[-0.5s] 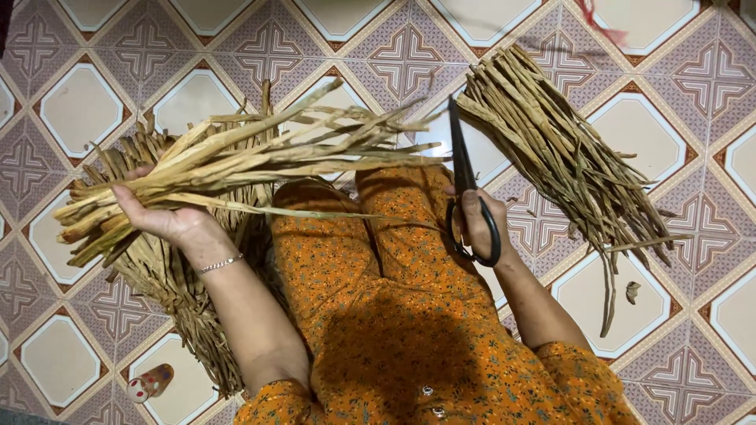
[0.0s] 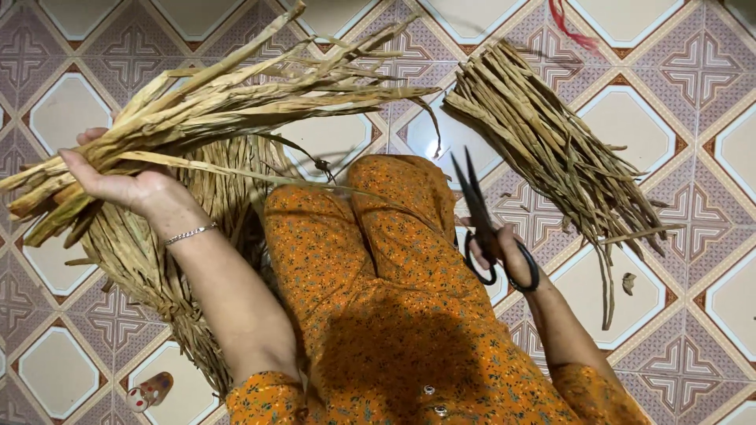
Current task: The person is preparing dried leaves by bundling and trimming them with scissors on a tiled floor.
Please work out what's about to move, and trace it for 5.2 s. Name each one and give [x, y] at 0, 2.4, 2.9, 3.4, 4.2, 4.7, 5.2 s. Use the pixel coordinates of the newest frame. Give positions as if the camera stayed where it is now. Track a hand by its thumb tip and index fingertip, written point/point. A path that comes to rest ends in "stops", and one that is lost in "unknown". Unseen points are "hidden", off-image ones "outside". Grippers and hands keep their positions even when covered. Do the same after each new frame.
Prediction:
black scissors: [484, 224] [462, 165] [423, 163] [470, 172] [471, 164] [495, 182] [481, 224]
handful of long dried leaves: [201, 118] hidden hidden hidden [236, 76] [254, 115] [269, 147]
right hand: [511, 229]/[462, 222] [448, 176]/[454, 149] [413, 181]/[426, 167] [477, 183]/[464, 170] [507, 169]/[447, 159] [517, 187]/[471, 183] [500, 238]/[468, 226]

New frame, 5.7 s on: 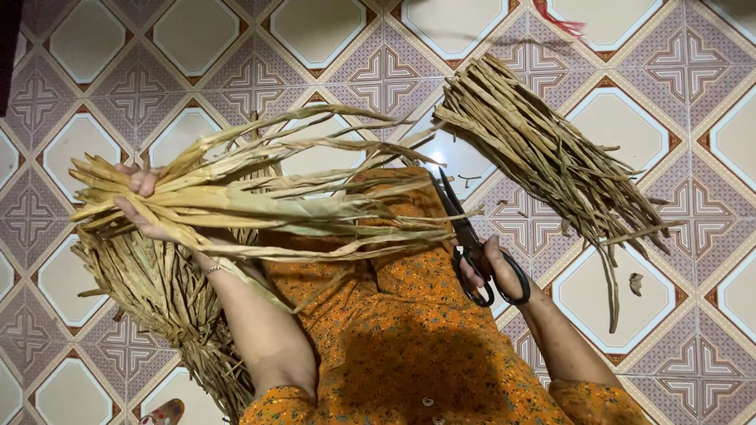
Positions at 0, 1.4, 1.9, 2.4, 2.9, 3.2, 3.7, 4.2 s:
black scissors: [468, 238] [487, 200] [378, 195] [497, 279] [573, 333] [536, 249] [531, 209] [521, 192]
handful of long dried leaves: [260, 198] [217, 201] [206, 33] [524, 73] [542, 180] [548, 175] [536, 161] [536, 161]
left hand: [113, 200]/[116, 167] [90, 195]/[91, 171] outside [411, 33]/[422, 29] [494, 158]/[488, 172] [502, 145]/[487, 176] [478, 164]/[453, 178] [436, 193]/[428, 188]
right hand: [496, 239]/[458, 252] [494, 208]/[468, 207] [379, 212]/[375, 200] [549, 199]/[554, 180] [555, 311]/[555, 293] [533, 268]/[546, 247] [522, 229]/[539, 202] [510, 205]/[529, 180]

